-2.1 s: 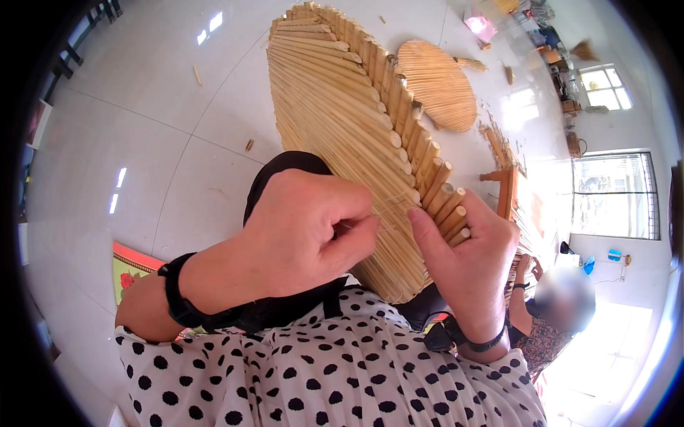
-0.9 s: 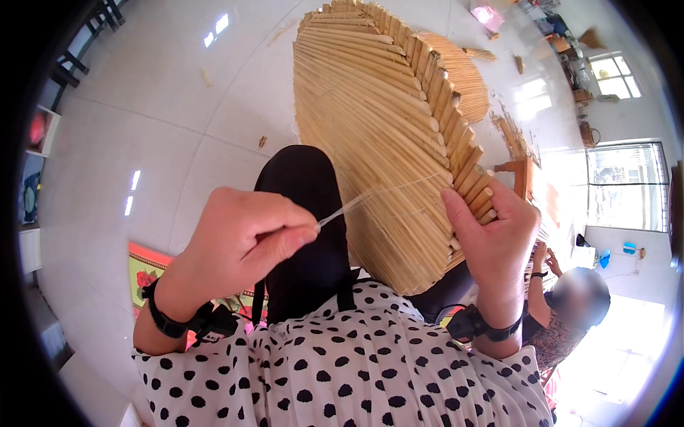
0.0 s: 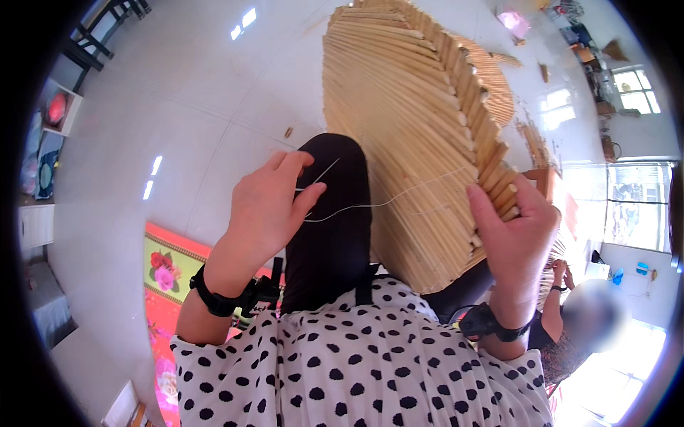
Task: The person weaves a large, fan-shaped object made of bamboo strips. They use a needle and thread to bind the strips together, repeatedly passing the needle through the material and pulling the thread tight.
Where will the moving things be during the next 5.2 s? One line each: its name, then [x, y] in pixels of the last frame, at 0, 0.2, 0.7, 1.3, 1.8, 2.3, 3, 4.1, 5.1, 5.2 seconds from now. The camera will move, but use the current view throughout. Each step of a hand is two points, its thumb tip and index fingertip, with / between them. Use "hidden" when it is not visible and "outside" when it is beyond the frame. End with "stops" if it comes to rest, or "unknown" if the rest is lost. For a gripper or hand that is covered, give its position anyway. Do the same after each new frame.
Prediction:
large round bamboo-strip mat: [415, 144] [416, 138] [419, 129] [418, 123] [422, 125] stops
needle with white thread: [337, 205] [349, 202] [430, 185] [453, 173] [475, 184] [482, 185] [476, 200] [458, 185] stops
left hand: [308, 188]/[305, 165] [315, 178]/[310, 171] [385, 194]/[387, 188] [435, 179]/[437, 166] [463, 193]/[465, 183] [472, 196]/[473, 185] [469, 203]/[476, 197] [413, 188]/[444, 167] [410, 192]/[445, 170] [409, 192]/[443, 167]
right hand: [471, 189]/[493, 196] [474, 191]/[496, 202] [477, 191]/[497, 205] [480, 184]/[494, 187] [485, 184]/[496, 184] [486, 184]/[498, 170] [486, 183]/[502, 181] [481, 194]/[499, 180] [477, 190]/[501, 193] [477, 192]/[501, 197]

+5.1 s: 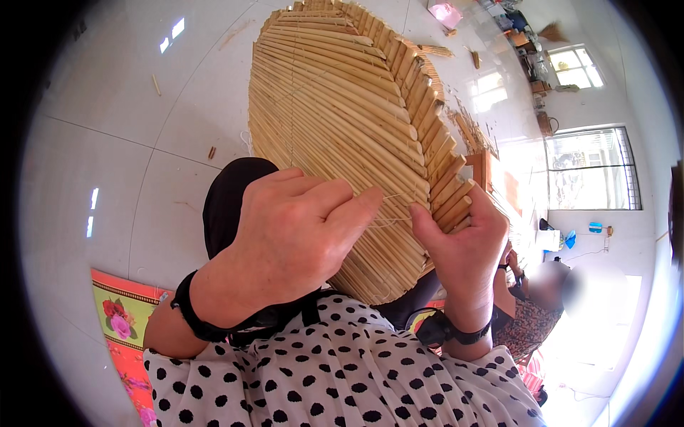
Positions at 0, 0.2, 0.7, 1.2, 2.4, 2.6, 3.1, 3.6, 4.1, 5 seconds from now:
large round bamboo-strip mat: [351, 141] [350, 141] [348, 141] [348, 141] [348, 142] [345, 142] [330, 136] [287, 140] [238, 191] [242, 208]
needle with white thread: [390, 209] [390, 210] [389, 208] [389, 208] [387, 209] [384, 209] [351, 211] [311, 214] hidden hidden
left hand: [338, 221]/[374, 194] [338, 221]/[371, 191] [336, 221]/[369, 193] [337, 219]/[370, 190] [334, 219]/[366, 193] [331, 221]/[364, 195] [315, 205]/[339, 190] [271, 219]/[290, 203] [224, 290]/[227, 285] [216, 318]/[207, 309]
right hand: [413, 204]/[440, 203] [413, 207]/[440, 207] [410, 207]/[438, 205] [410, 206]/[437, 204] [408, 206]/[440, 211] [405, 210]/[439, 214] [391, 209]/[423, 203] [370, 234]/[374, 170] [330, 338]/[309, 274] [324, 354]/[291, 284]

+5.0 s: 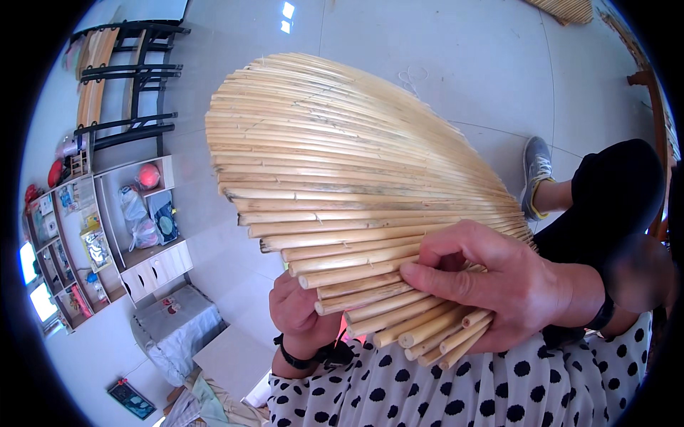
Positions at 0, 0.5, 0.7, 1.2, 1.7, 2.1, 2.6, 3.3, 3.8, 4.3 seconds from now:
large round bamboo-strip mat: [358, 187] [356, 188] [356, 188] [358, 187] [360, 188] [362, 185] [350, 191] [507, 42] [523, 49] [523, 65]
left hand: [349, 285]/[338, 279] [343, 286]/[341, 282] [346, 288]/[344, 278] [354, 293]/[345, 269] [367, 296]/[350, 259] [356, 302]/[352, 261] [258, 200]/[230, 139] [431, 66]/[406, 35] [526, 122]/[512, 56] [567, 220]/[584, 159]
right hand: [435, 341]/[406, 269] [436, 340]/[404, 272] [434, 340]/[404, 273] [433, 338]/[401, 271] [452, 334]/[402, 275] [455, 330]/[402, 275] [466, 292]/[414, 258] unknown

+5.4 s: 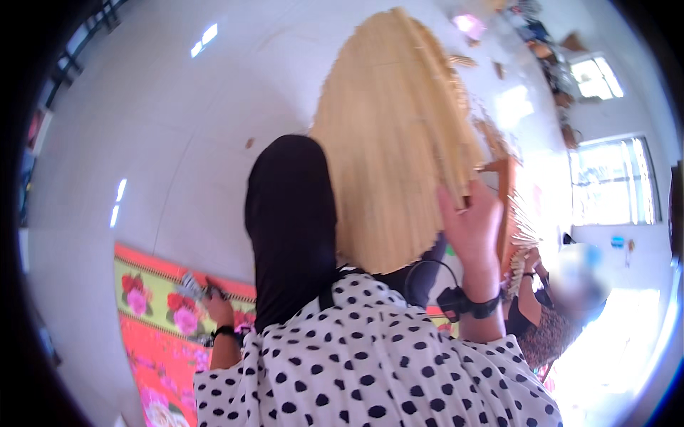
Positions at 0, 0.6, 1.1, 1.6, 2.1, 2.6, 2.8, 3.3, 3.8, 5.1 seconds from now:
large round bamboo-strip mat: [390, 144] [403, 149] [403, 143] [404, 139] [397, 134] [400, 147] [401, 148] [392, 131] [388, 133] [377, 123]
needle with white thread: [420, 123] [420, 123] [420, 123] [434, 189] [348, 145] [398, 182] [398, 182] [412, 185] [402, 206] hidden
dark metal pliers: [214, 288] [247, 170] [408, 212] [412, 211] [302, 183] [195, 274] [210, 293] hidden hidden hidden
left hand: [222, 299]/[216, 294] [266, 209]/[262, 201] [396, 243]/[397, 229] [397, 243]/[400, 229] [314, 233]/[329, 224] [198, 293]/[196, 287] [203, 301]/[195, 293] [408, 185]/[410, 169] [408, 199]/[401, 206] [331, 213]/[334, 177]
right hand: [441, 189]/[453, 178] [446, 189]/[454, 183] [449, 189]/[455, 180] [442, 196]/[453, 182] [439, 178]/[449, 171] [447, 174]/[454, 172] [444, 179]/[453, 174] [432, 195]/[445, 179] [413, 210]/[430, 185] [371, 248]/[396, 191]

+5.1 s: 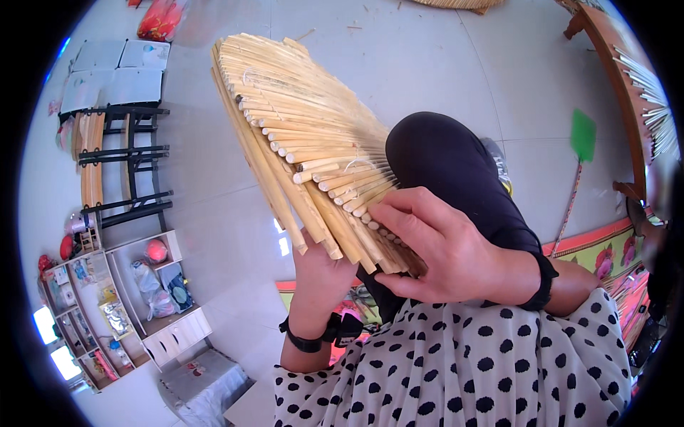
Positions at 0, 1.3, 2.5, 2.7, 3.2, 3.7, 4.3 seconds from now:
needle with white thread: hidden [327, 296] [321, 280] [324, 282] [333, 288] hidden hidden
left hand: [360, 235]/[343, 203] [303, 256]/[307, 223] [277, 253]/[297, 219] [287, 251]/[301, 220] [288, 261]/[295, 227] [285, 256]/[292, 216] [283, 255]/[303, 206]
right hand: [389, 272]/[377, 209] [394, 268]/[384, 214] [384, 277]/[365, 215] [388, 277]/[368, 217] [393, 276]/[381, 217] [397, 283]/[390, 234] [396, 287]/[375, 228]

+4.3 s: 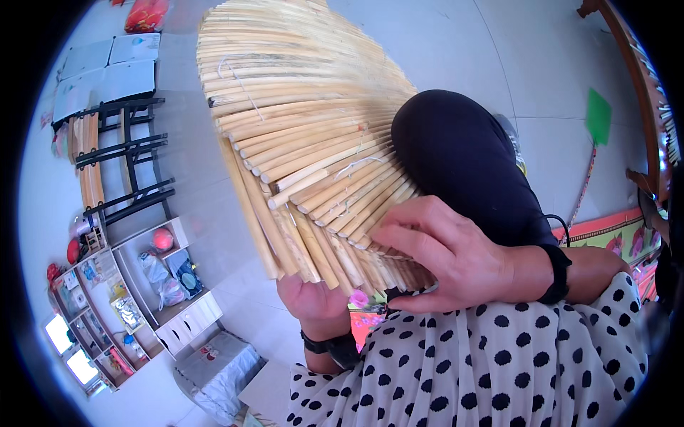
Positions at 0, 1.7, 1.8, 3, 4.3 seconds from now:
large round bamboo-strip mat: [310, 133] [350, 147] stops
needle with white thread: hidden [370, 262] [373, 267] [427, 263] [301, 319]
left hand: [277, 261]/[294, 206] [356, 270]/[349, 275] [361, 275]/[352, 280] [423, 244]/[422, 219] [243, 325]/[247, 315]
right hand: [401, 293]/[376, 234] [460, 269]/[435, 283] [448, 273]/[419, 286] [455, 290]/[394, 282] [441, 293]/[392, 287]

